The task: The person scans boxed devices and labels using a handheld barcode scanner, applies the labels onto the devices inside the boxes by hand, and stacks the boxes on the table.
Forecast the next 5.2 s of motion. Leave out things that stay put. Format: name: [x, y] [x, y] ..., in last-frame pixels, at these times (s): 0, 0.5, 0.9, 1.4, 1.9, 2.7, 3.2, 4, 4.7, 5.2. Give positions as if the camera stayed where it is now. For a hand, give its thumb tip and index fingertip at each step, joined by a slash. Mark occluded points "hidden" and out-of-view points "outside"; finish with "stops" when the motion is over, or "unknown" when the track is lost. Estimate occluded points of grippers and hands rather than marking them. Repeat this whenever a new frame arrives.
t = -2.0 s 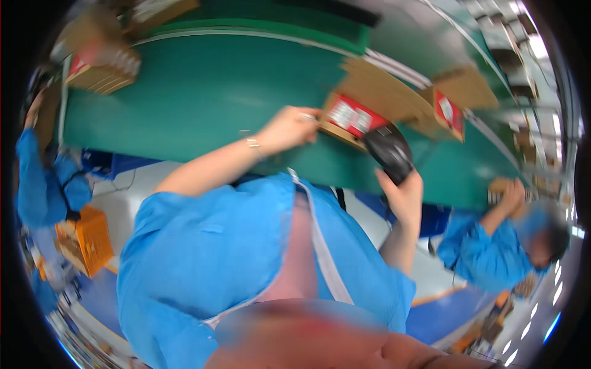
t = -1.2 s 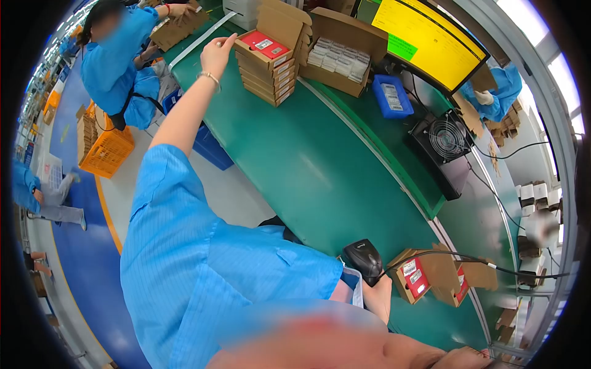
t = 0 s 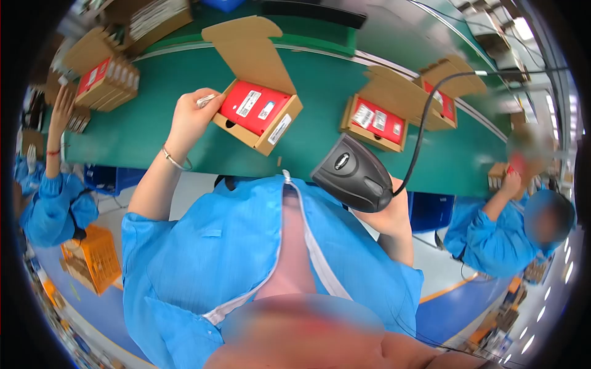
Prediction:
black barcode scanner: [354, 173] [428, 177] [423, 135] [421, 136] [427, 143] [412, 135] [369, 150] [356, 154] [386, 172] [440, 167]
bunch of white barcode labels: [205, 100] [324, 95] [319, 102] [334, 112] [358, 107] [173, 95] hidden hidden [237, 77] [331, 76]
open cardboard box with red device: [256, 111] [371, 126] [376, 124] stops
open cardboard box with red device: [96, 77] [96, 77] [96, 77] [96, 77] [96, 77] [96, 77] [116, 63] [140, 51] [292, 96] [381, 112]
open cardboard box with red device: [108, 81] [108, 81] [108, 81] [108, 81] [108, 81] [108, 81] [129, 77] [153, 67] [171, 51] [171, 51]
open cardboard box with red device: [116, 84] [116, 84] [116, 84] [116, 84] [116, 84] [116, 84] [134, 82] [158, 73] [177, 68] [177, 68]
open cardboard box with red device: [124, 86] [124, 86] [124, 86] [124, 86] [124, 86] [124, 86] [139, 88] [164, 79] [181, 76] [181, 76]
open cardboard box with red device: [130, 88] [130, 88] [130, 88] [130, 88] [130, 88] [130, 88] [144, 92] [169, 85] [185, 83] [185, 83]
left hand: [221, 95]/[221, 103] [335, 100]/[329, 98] [334, 99]/[342, 97] [354, 121]/[350, 125] [375, 128]/[355, 116] [191, 85]/[189, 89] [94, 72]/[90, 79] [112, 66]/[111, 71] [254, 78]/[253, 85] [349, 83]/[350, 81]
right hand: [350, 205]/[353, 169] [417, 207]/[428, 177] [424, 162]/[430, 151] [423, 162]/[426, 147] [427, 169]/[431, 153] [411, 159]/[413, 141] [369, 177]/[371, 162] [358, 182]/[361, 164] [378, 204]/[388, 172] [429, 192]/[438, 172]

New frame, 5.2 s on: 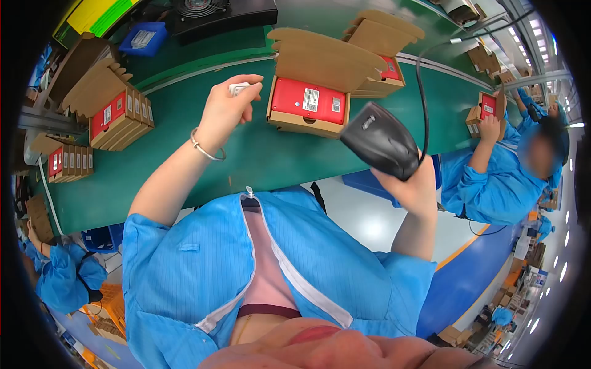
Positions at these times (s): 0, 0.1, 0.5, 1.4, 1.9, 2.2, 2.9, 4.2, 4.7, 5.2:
black barcode scanner: [381, 140] [371, 117] [358, 98] [363, 104] [351, 101] [349, 112] [297, 157] [363, 98] [357, 94] [300, 105]
bunch of white barcode labels: [238, 89] [230, 102] [243, 109] [279, 95] [240, 91] [129, 120] hidden [211, 105] [225, 102] [273, 141]
open cardboard box with red device: [110, 114] [110, 114] [110, 114] [110, 114] [110, 114] [110, 114] [114, 115] [306, 92] stops
left hand: [256, 89]/[261, 85] [244, 91]/[258, 86] [264, 100]/[270, 102] [306, 107]/[281, 103] [268, 94]/[245, 98] [145, 104]/[144, 115] [90, 127]/[92, 131] [224, 89]/[239, 87] [246, 96]/[247, 100] [305, 161]/[300, 143]
right hand: [376, 173]/[381, 146] [374, 150]/[377, 125] [366, 127]/[367, 108] [371, 134]/[372, 115] [358, 132]/[361, 114] [359, 144]/[361, 124] [304, 189]/[301, 161] [372, 131]/[373, 112] [367, 123]/[367, 104] [302, 147]/[304, 118]

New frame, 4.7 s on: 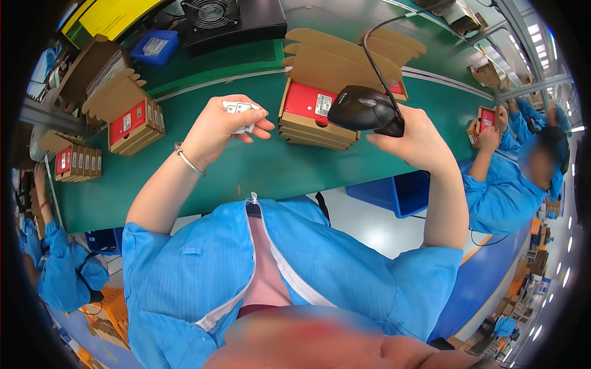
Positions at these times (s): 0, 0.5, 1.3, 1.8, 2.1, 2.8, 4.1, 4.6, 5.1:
black barcode scanner: [366, 111] [314, 121] [374, 152] [307, 170] [337, 146] [354, 123] [277, 163] [255, 149] [262, 151]
bunch of white barcode labels: [240, 114] [288, 154] [291, 95] [271, 129] [309, 123] [164, 137] [169, 153] [178, 162] [198, 156]
open cardboard box with red device: [316, 144] [316, 144] [316, 144] [313, 141] [348, 134] [374, 105] stops
open cardboard box with red device: [316, 137] [316, 137] [316, 137] [313, 134] [350, 129] [381, 97] stops
open cardboard box with red device: [317, 130] [317, 130] [317, 130] [315, 128] [354, 124] [387, 89] stops
open cardboard box with red device: [317, 107] [317, 107] [317, 107] [320, 108] [361, 105] [395, 74] stops
open cardboard box with red device: [128, 122] [128, 122] [128, 122] [128, 122] [128, 122] [128, 122] [205, 148] [218, 148] [218, 148]
white barcode label: hidden hidden [316, 97] [366, 71] stops
left hand: [261, 110]/[262, 114] [317, 175]/[312, 157] [310, 103]/[297, 102] [283, 129]/[286, 128] [317, 125]/[323, 118] [175, 128]/[177, 123] [177, 147]/[180, 151] [184, 153]/[192, 145] [211, 153]/[212, 157]
right hand: [375, 139]/[375, 121] [315, 161]/[317, 134] [374, 184]/[382, 159] [319, 195]/[316, 171] [338, 168]/[347, 138] [348, 141]/[353, 131] [286, 190]/[275, 156] [266, 168]/[268, 149] [272, 173]/[271, 152]

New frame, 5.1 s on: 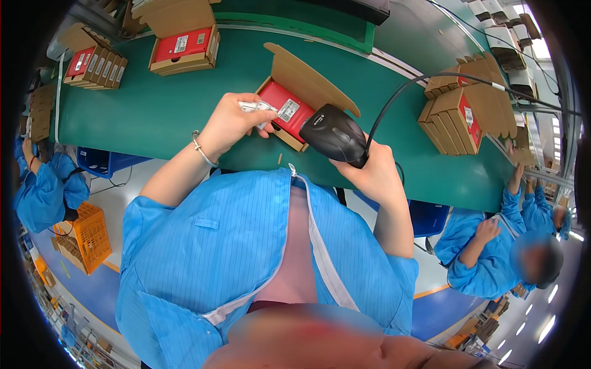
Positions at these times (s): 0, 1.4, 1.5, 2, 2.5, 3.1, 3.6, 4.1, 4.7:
black barcode scanner: [334, 136] [337, 141] [331, 141] [307, 114] [361, 151] [394, 134] [387, 92] [363, 128] [347, 136]
bunch of white barcode labels: [256, 109] hidden hidden [148, 63] [231, 59] [266, 49] [294, 43] [318, 153] [300, 141]
open cardboard box with red device: [286, 111] [286, 111] [286, 111] [343, 79] [355, 78] hidden hidden hidden hidden
open cardboard box with red device: [184, 47] [184, 47] [182, 46] [192, 55] [278, 80] [349, 73] [347, 82] stops
white barcode label: [267, 107] [334, 94] [334, 94] [334, 94] [334, 94] hidden hidden hidden hidden
left hand: [275, 113]/[271, 117] [171, 45]/[164, 48] [154, 47]/[144, 53] [161, 52]/[160, 59] [251, 57]/[249, 66] [338, 42]/[326, 48] [312, 37]/[320, 36] [339, 149]/[341, 147] [317, 155]/[313, 159]
right hand: [337, 164]/[343, 141] [335, 166]/[344, 145] [330, 167]/[339, 145] [311, 135]/[317, 107] [360, 184]/[367, 149] [390, 160]/[397, 140] [388, 119]/[398, 112] [356, 159]/[369, 138] [345, 165]/[356, 149]

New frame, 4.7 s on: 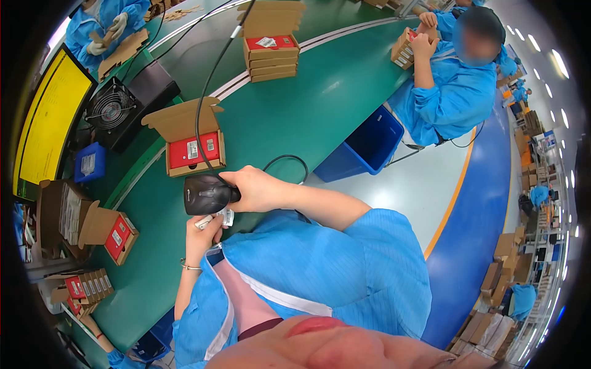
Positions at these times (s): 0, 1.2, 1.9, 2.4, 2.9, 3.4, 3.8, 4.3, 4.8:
black barcode scanner: [209, 194] [229, 185] [212, 197] [220, 202] [238, 159] [206, 139] [211, 152] [190, 184] [234, 169]
bunch of white barcode labels: [204, 221] [131, 214] [135, 224] [138, 230] [145, 221] [153, 209] [162, 199] [193, 211] [167, 190]
open cardboard box with red device: [120, 238] [120, 238] [122, 235] [162, 216] [178, 155] [185, 155] stops
white barcode label: [227, 218] [192, 156] [192, 156] [192, 156] hidden hidden hidden hidden hidden
left hand: [221, 217]/[223, 220] [138, 200]/[137, 196] [107, 247]/[109, 251] [142, 222]/[146, 224] [157, 149]/[155, 154] [166, 163]/[174, 164] [165, 186]/[169, 176] [209, 201]/[204, 195] [183, 178]/[184, 186]
right hand: [228, 208]/[224, 191] [249, 196]/[235, 180] [232, 208]/[218, 193] [241, 215]/[226, 197] [255, 179]/[240, 156] [228, 152]/[226, 136] [232, 172]/[228, 148] [208, 204]/[198, 180] [254, 185]/[240, 164]

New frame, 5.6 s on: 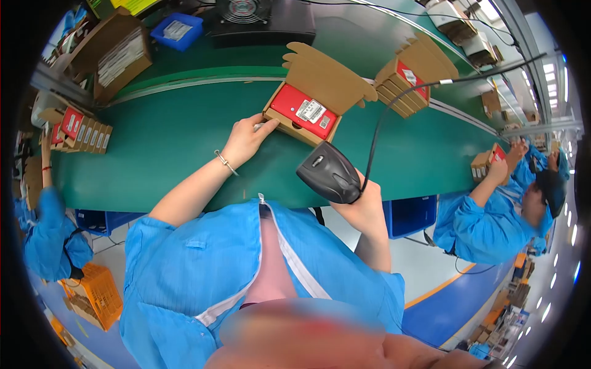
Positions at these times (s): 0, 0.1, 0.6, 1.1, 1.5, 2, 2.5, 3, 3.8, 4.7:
black barcode scanner: [329, 173] [332, 176] [313, 177] [236, 161] [235, 160] [238, 159] [241, 158] [253, 167] [280, 186] hidden
bunch of white barcode labels: [259, 125] [280, 127] [248, 124] hidden hidden hidden hidden hidden [173, 164] hidden
open cardboard box with red device: [297, 129] [320, 130] [376, 129] [376, 129] [376, 129] hidden hidden hidden hidden hidden
open cardboard box with red device: [304, 113] [325, 113] [385, 120] [385, 120] [385, 120] [385, 120] [385, 120] [385, 120] [385, 120] hidden
stack of open cardboard boxes: [91, 134] [91, 134] [91, 134] [91, 134] [94, 131] [96, 131] [116, 148] stops
open cardboard box with red device: [71, 123] [71, 123] [71, 123] [71, 123] [79, 117] [88, 110] [125, 109] [145, 151] [205, 157] [204, 152]
left hand: [279, 124]/[272, 124] [300, 125]/[292, 125] [262, 128]/[264, 129] [71, 157]/[72, 152] [81, 147]/[81, 142] [77, 119]/[84, 123] [103, 119]/[107, 123] [121, 161]/[124, 166] [180, 159]/[184, 159] [176, 160]/[178, 160]
right hand: [330, 198]/[337, 178] [332, 201]/[339, 180] [309, 202]/[311, 181] [242, 177]/[245, 160] [241, 177]/[242, 158] [244, 174]/[246, 158] [248, 175]/[249, 161] [270, 188]/[267, 163] [282, 210]/[279, 187] [273, 218]/[268, 188]

